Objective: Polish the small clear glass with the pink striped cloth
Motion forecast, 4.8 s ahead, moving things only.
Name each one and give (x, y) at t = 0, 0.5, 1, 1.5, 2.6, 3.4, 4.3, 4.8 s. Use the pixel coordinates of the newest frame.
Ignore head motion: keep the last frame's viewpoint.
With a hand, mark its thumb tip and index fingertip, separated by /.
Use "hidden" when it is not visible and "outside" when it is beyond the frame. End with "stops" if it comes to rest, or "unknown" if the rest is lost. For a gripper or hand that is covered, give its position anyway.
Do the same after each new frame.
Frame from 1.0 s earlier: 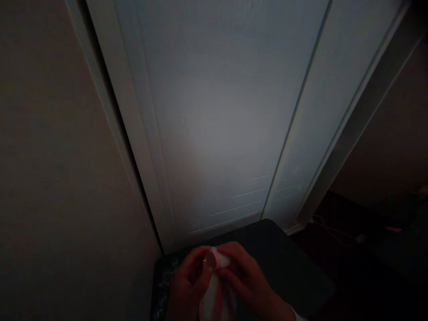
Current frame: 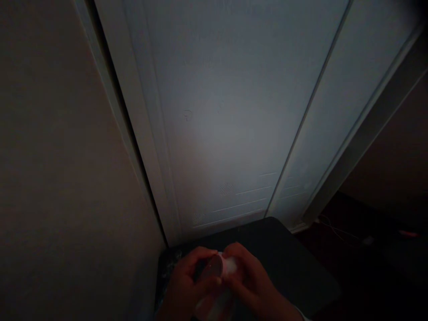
small clear stemmed glass: (215, 266) (216, 264) (219, 259) (213, 255) (210, 257) (229, 262) (226, 274) (230, 277)
pink and white striped cloth: (221, 287) (230, 286) (229, 280) (225, 274) (216, 272) (229, 289) (237, 296) (245, 298)
left hand: (219, 279)/(216, 257) (219, 274)/(217, 256) (223, 265)/(224, 245) (217, 261)/(217, 243) (215, 255)/(214, 250) (233, 260)/(231, 260) (229, 280)/(226, 265) (231, 289)/(234, 272)
right hand: (225, 278)/(221, 267) (223, 278)/(218, 264) (226, 271)/(220, 253) (217, 266)/(212, 250) (218, 264)/(209, 250) (231, 272)/(225, 260) (231, 281)/(227, 280) (246, 271)/(235, 262)

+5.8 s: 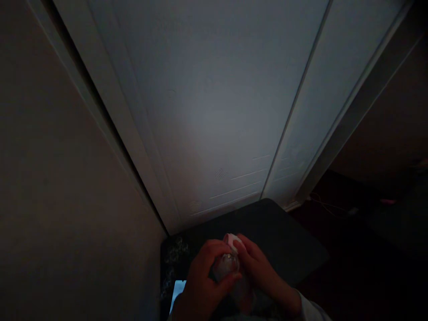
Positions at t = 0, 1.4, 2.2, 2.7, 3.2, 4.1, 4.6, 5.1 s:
small clear stemmed glass: (227, 263) (228, 246) (232, 246) (232, 246) (230, 242) (231, 256) (235, 255) (236, 260)
pink and white striped cloth: (237, 268) (240, 260) (243, 260) (240, 234) (248, 239) (247, 262) (245, 265) (250, 266)
left hand: (235, 274)/(232, 254) (229, 254)/(230, 243) (231, 249)/(229, 245) (233, 246)/(229, 252) (232, 252)/(225, 251) (238, 266)/(232, 258) (239, 268)/(236, 262) (232, 266)/(230, 258)
right hand: (233, 241)/(231, 254) (235, 239)/(234, 241) (242, 229)/(239, 242) (248, 225)/(242, 223) (266, 235)/(242, 245) (235, 250)/(237, 253) (248, 235)/(244, 249) unknown

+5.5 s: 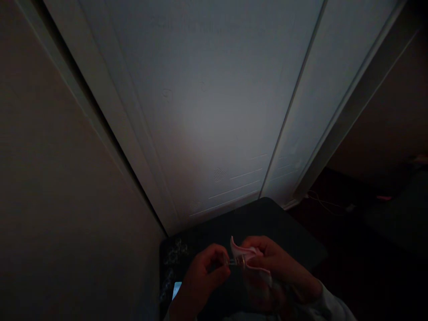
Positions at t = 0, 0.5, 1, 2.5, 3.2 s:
small clear stemmed glass: (237, 261) (233, 255) (230, 255) (226, 251) (227, 251)
pink and white striped cloth: (253, 267) (251, 260) (249, 258) (238, 256) (240, 260)
left hand: (232, 268)/(228, 266) (229, 259)/(229, 253) (223, 262)/(225, 248) (216, 240)/(222, 255) (223, 252)/(225, 243)
right hand: (245, 262)/(242, 260) (240, 253)/(243, 254) (237, 255)/(237, 252) (233, 251)/(231, 259) (233, 252)/(233, 255)

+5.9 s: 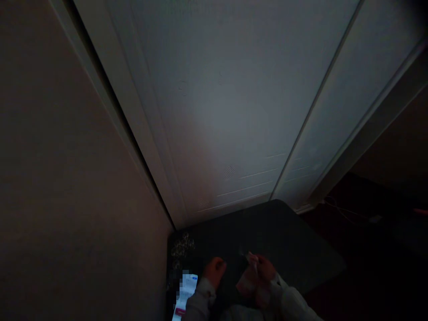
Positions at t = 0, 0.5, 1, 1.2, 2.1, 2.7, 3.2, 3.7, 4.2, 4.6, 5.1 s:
small clear stemmed glass: (245, 255) (217, 248) (220, 253) (221, 255) (225, 279) (225, 256) (234, 256) (228, 257) (227, 260) (219, 265) (219, 267)
pink and white striped cloth: (249, 277) (225, 255) (229, 265) (232, 272) (243, 300) (240, 282) (245, 255) (239, 264) (237, 264) (233, 271) (235, 274)
left hand: (225, 262)/(224, 262) (212, 234)/(217, 245) (214, 236)/(219, 243) (217, 239)/(222, 250) (214, 262)/(220, 269) (213, 247)/(218, 240) (227, 252)/(229, 244) (227, 249)/(232, 254) (226, 256)/(228, 262) (224, 271)/(228, 267) (225, 276)/(227, 267)
right hand: (247, 254)/(247, 259) (230, 252)/(224, 248) (232, 263)/(218, 254) (233, 264)/(219, 257) (230, 278)/(236, 290) (235, 262)/(238, 277) (248, 257)/(242, 256) (244, 266)/(228, 256) (241, 267)/(227, 258) (243, 285)/(224, 283) (247, 288)/(223, 279)

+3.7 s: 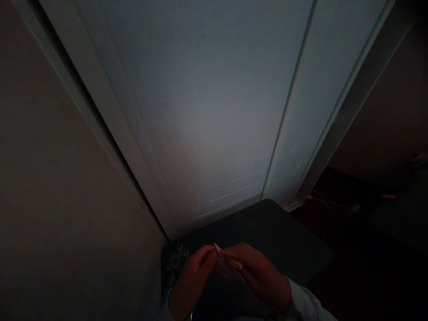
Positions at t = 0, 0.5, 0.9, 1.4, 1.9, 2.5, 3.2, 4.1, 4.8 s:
small clear stemmed glass: (219, 259) (218, 262) (211, 268) (211, 270) (213, 267) (222, 266) (221, 257) (214, 255) (216, 256)
pink and white striped cloth: (229, 264) (228, 264) (223, 271) (225, 274) (228, 274) (239, 284) (241, 276) (229, 263) (229, 267)
left hand: (217, 251)/(224, 256) (217, 258)/(220, 265) (216, 273)/(220, 269) (217, 279)/(219, 270) (219, 276)/(219, 266) (218, 266)/(217, 264) (213, 262)/(215, 244) (214, 260)/(215, 250) (215, 255)/(217, 249)
right hand: (235, 265)/(219, 258) (232, 267)/(218, 261) (234, 284)/(215, 284) (238, 286)/(215, 280) (235, 282)/(215, 271) (227, 268)/(217, 271) (229, 255)/(224, 259) (227, 267)/(218, 259) (226, 270)/(212, 251)

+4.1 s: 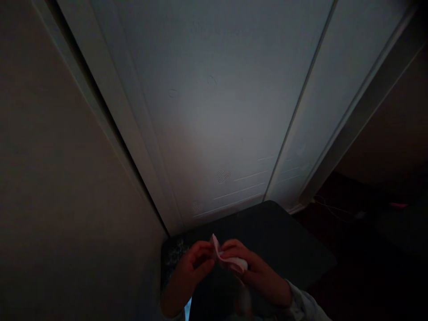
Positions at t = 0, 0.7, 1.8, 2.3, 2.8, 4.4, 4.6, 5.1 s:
small clear stemmed glass: (216, 256) (218, 257) (220, 255) (221, 256) (220, 258) (228, 230) (231, 232) (216, 269)
pink and white striped cloth: (232, 266) (231, 269) (235, 269) (233, 268) (234, 274) (224, 247) (224, 261) (226, 294)
left hand: (216, 260)/(217, 250) (217, 255)/(219, 250) (219, 252)/(222, 250) (219, 251)/(223, 248) (219, 260)/(223, 249) (225, 265)/(227, 245) (215, 264)/(217, 248) (222, 280)/(220, 260)
right hand: (230, 269)/(220, 260) (228, 273)/(214, 252) (231, 270)/(217, 257) (234, 269)/(218, 258) (233, 268)/(217, 261) (228, 242)/(202, 241) (224, 246)/(211, 247) (215, 284)/(211, 290)

